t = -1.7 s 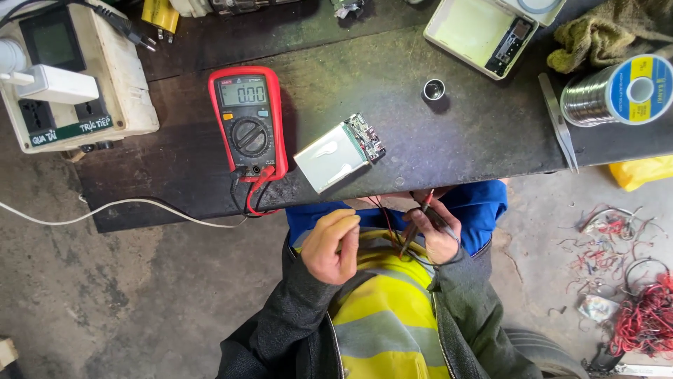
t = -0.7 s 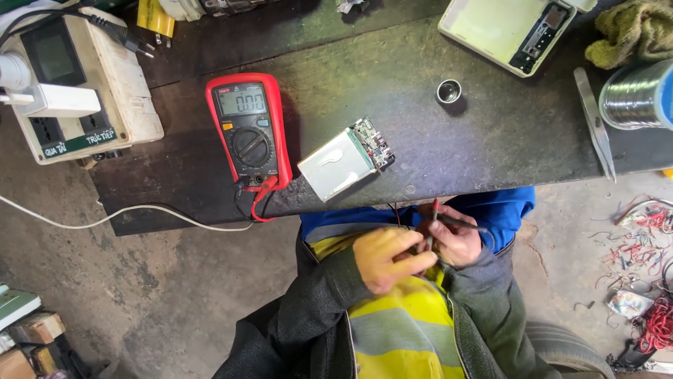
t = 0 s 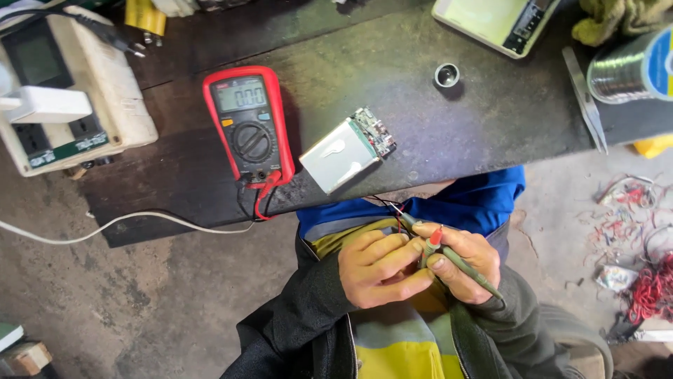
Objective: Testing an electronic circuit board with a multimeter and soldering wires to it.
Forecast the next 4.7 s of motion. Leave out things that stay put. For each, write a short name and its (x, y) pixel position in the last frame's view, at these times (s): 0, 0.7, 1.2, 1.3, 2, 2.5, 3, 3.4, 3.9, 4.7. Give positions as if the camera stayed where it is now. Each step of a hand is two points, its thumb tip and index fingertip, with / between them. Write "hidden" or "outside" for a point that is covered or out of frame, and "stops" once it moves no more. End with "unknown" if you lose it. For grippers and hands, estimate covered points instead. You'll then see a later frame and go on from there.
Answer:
black-tipped multimeter probe: (461, 265) (421, 291) (301, 197) (307, 185) (316, 170) (318, 168) (320, 172) stops
red-tipped multimeter probe: (427, 255) (406, 276) (476, 234) (479, 240) (479, 191) (470, 191) (462, 192) (456, 185) (441, 180) (438, 181)
left hand: (421, 267)/(434, 274) (401, 266)/(414, 241) (334, 170)/(328, 150) (339, 155)/(331, 139) (346, 145)/(342, 127) stops
right hand: (434, 261)/(424, 229) (399, 282)/(408, 262) (466, 233)/(480, 212) (446, 228)/(484, 194) (439, 185)/(434, 164) (432, 181)/(431, 167) (424, 184)/(424, 168) (416, 175)/(417, 162) (398, 167)/(404, 154) (394, 168)/(402, 156)

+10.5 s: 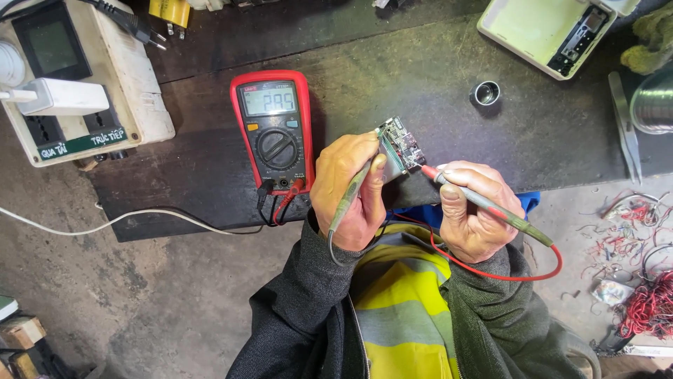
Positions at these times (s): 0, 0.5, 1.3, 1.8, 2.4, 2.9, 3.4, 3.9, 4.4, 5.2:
red-tipped multimeter probe: (487, 205) (473, 203) stops
right hand: (443, 187)/(447, 175) (428, 187)/(436, 172) stops

